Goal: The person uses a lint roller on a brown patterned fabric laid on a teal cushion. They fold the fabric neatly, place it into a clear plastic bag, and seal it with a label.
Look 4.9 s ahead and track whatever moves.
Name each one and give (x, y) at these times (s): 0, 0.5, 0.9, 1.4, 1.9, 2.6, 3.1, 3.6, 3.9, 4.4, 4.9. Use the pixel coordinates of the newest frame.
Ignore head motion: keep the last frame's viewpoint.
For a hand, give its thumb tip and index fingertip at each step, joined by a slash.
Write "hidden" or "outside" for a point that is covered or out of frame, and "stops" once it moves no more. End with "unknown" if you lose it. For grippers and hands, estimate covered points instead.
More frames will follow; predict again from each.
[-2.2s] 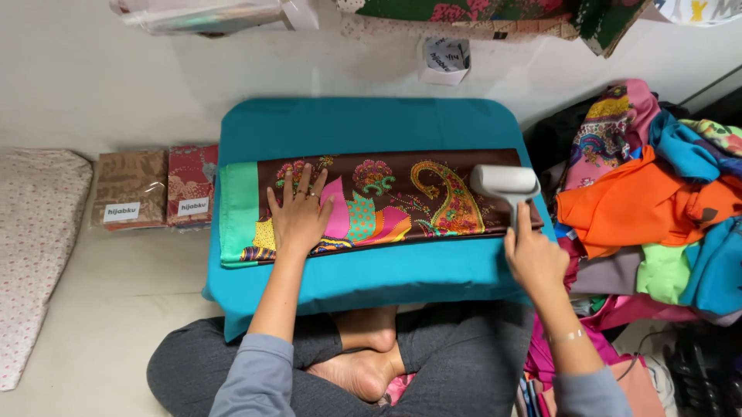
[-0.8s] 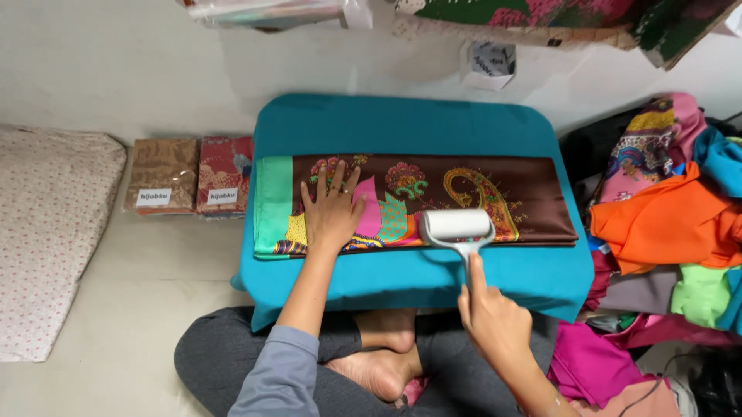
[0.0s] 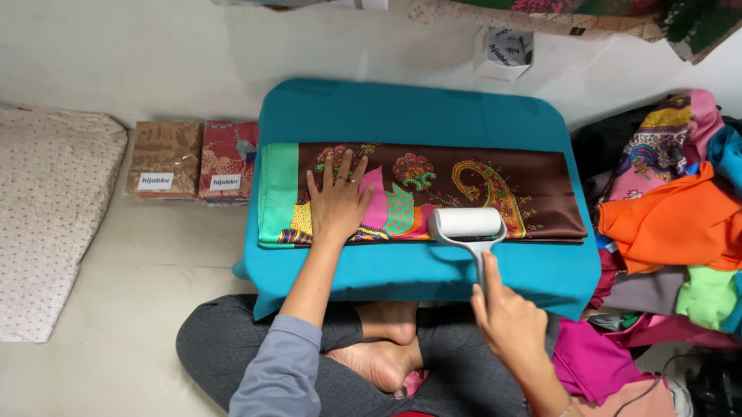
white lint roller: (470, 232) (409, 146) (430, 231) (363, 152) (373, 225) (301, 158) (314, 203) (320, 229) (305, 175) (343, 162) (360, 192)
left hand: (370, 185)/(364, 159) (370, 186)/(364, 158) (375, 186)/(363, 156) (319, 197)/(307, 174) (310, 190)/(303, 170) (272, 203)/(259, 166) (258, 210)/(251, 166) (254, 214)/(244, 168) (263, 212)/(242, 168) (291, 201)/(276, 166) (325, 206)/(303, 174)
right hand: (475, 291)/(484, 253) (408, 192)/(419, 161) (439, 293)/(446, 252) (371, 196)/(377, 163) (387, 285)/(388, 241) (310, 203)/(313, 168) (323, 259)/(327, 219) (328, 288)/(334, 244) (310, 223)/(315, 187) (343, 204)/(352, 176) (366, 237)/(372, 202)

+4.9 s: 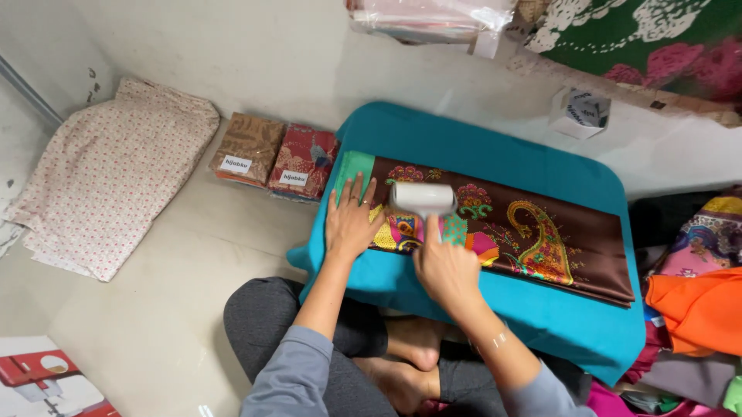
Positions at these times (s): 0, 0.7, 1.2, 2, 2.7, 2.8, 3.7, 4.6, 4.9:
white lint roller: (425, 204) (467, 194) (522, 217) (601, 199) (702, 224) (703, 213) outside outside outside
left hand: (387, 211)/(374, 180) (391, 210)/(374, 181) (394, 213)/(373, 178) (398, 214)/(374, 181) (397, 214)/(373, 182) (396, 214)/(372, 182) (396, 216)/(372, 183) (395, 217)/(381, 185) (361, 249)/(373, 234)
right hand: (423, 245)/(433, 216) (443, 239)/(457, 208) (468, 297)/(481, 257) (525, 268)/(541, 237) (587, 287)/(604, 262) (590, 263)/(609, 236) (597, 297)/(616, 271) outside (631, 290)/(633, 266)

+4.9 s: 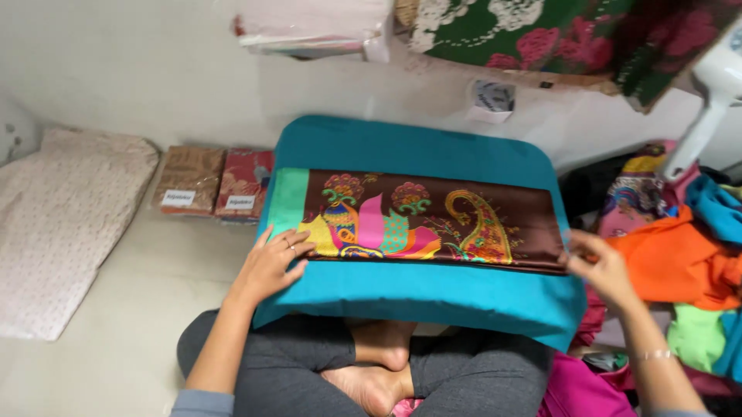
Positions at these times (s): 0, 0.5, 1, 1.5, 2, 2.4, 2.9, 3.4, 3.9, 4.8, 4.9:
brown patterned fabric with green border: (415, 220) (416, 222) (440, 251) (426, 243) (421, 245) (418, 246) (414, 241) (350, 238) (352, 231) (342, 237) (345, 236)
left hand: (304, 263)/(314, 246) (272, 243)/(290, 231) (256, 165)/(263, 170) (284, 177)/(283, 179) (360, 225)/(355, 202) (363, 225)/(355, 202) (474, 283)/(471, 249) (292, 209)/(332, 198) (300, 224)/(307, 223) (298, 226)/(296, 193) (296, 226)/(293, 191)
right hand: (565, 259)/(564, 236) (555, 265)/(548, 249) (617, 209)/(620, 200) (555, 208)/(560, 205) (372, 253)/(377, 222) (558, 248)/(585, 233) (552, 264)/(561, 271) (376, 267)/(369, 224) (440, 261)/(436, 239) (389, 204)/(393, 190) (394, 202)/(399, 196)

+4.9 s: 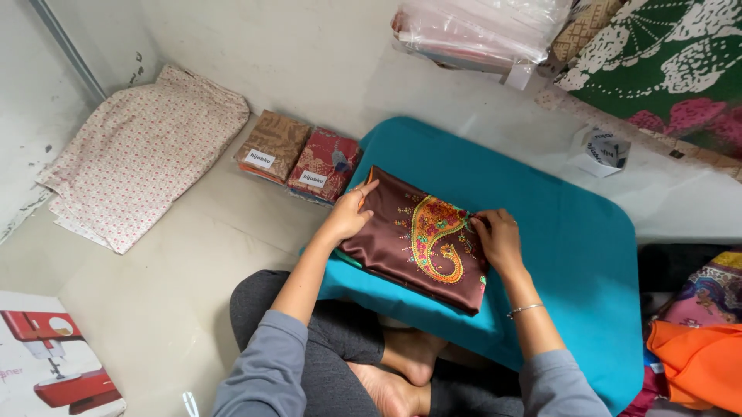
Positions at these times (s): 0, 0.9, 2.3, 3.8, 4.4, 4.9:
white lint roller: outside outside outside outside outside (689, 235)
brown patterned fabric with green border: (417, 237) (426, 239) (430, 256) (575, 179) (492, 246) (486, 242)
left hand: (372, 214)/(380, 180) (363, 235)/(347, 230) (365, 273)/(356, 275) (509, 148)/(525, 145) (494, 270)/(491, 258) (488, 269)/(481, 234)
right hand: (471, 218)/(476, 214) (472, 276)/(483, 253) (389, 210)/(394, 199) (632, 184)/(646, 167) outside outside

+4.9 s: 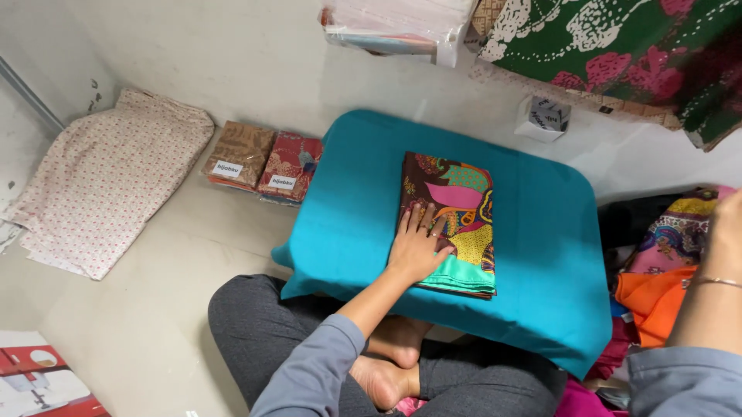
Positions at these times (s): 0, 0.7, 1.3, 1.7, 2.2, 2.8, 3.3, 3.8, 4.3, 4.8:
white lint roller: (624, 190) (468, 177) (457, 208) (429, 159) (439, 191) (453, 262) (470, 178) (479, 275) (455, 196) (428, 158)
left hand: (454, 249)/(444, 215) (454, 248)/(431, 208) (441, 262)/(423, 221) (441, 258)/(420, 220) (430, 246)/(406, 209) (433, 252)/(420, 214) (430, 257)/(429, 229) stops
right hand: (735, 192)/(725, 198) (468, 213)/(477, 188) (472, 250)/(472, 218) (435, 196)/(441, 170) (441, 227)/(450, 199) (453, 311)/(462, 272) (466, 210)/(479, 189) (479, 328)/(490, 291) (474, 229)/(471, 204) (435, 190)/(440, 169)

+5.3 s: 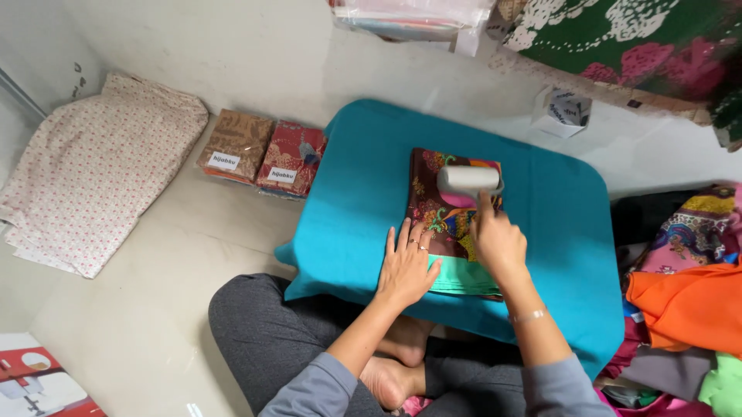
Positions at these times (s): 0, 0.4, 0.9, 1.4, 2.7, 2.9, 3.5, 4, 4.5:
white lint roller: (473, 185) (482, 210) (485, 201) (448, 198) (468, 282) (481, 264) (480, 165) (487, 254) (491, 274)
left hand: (439, 262)/(431, 233) (439, 262)/(431, 234) (436, 258)/(430, 235) (427, 256)/(429, 242) (425, 245)/(431, 226) (425, 247)/(429, 230) stops
right hand: (477, 222)/(482, 196) (481, 251)/(489, 222) (487, 240)/(495, 213) (466, 238)/(464, 205) (472, 337)/(480, 296) (480, 312)/(492, 275) (479, 197)/(489, 176) (482, 302)/(495, 268) (498, 322)/(505, 286)

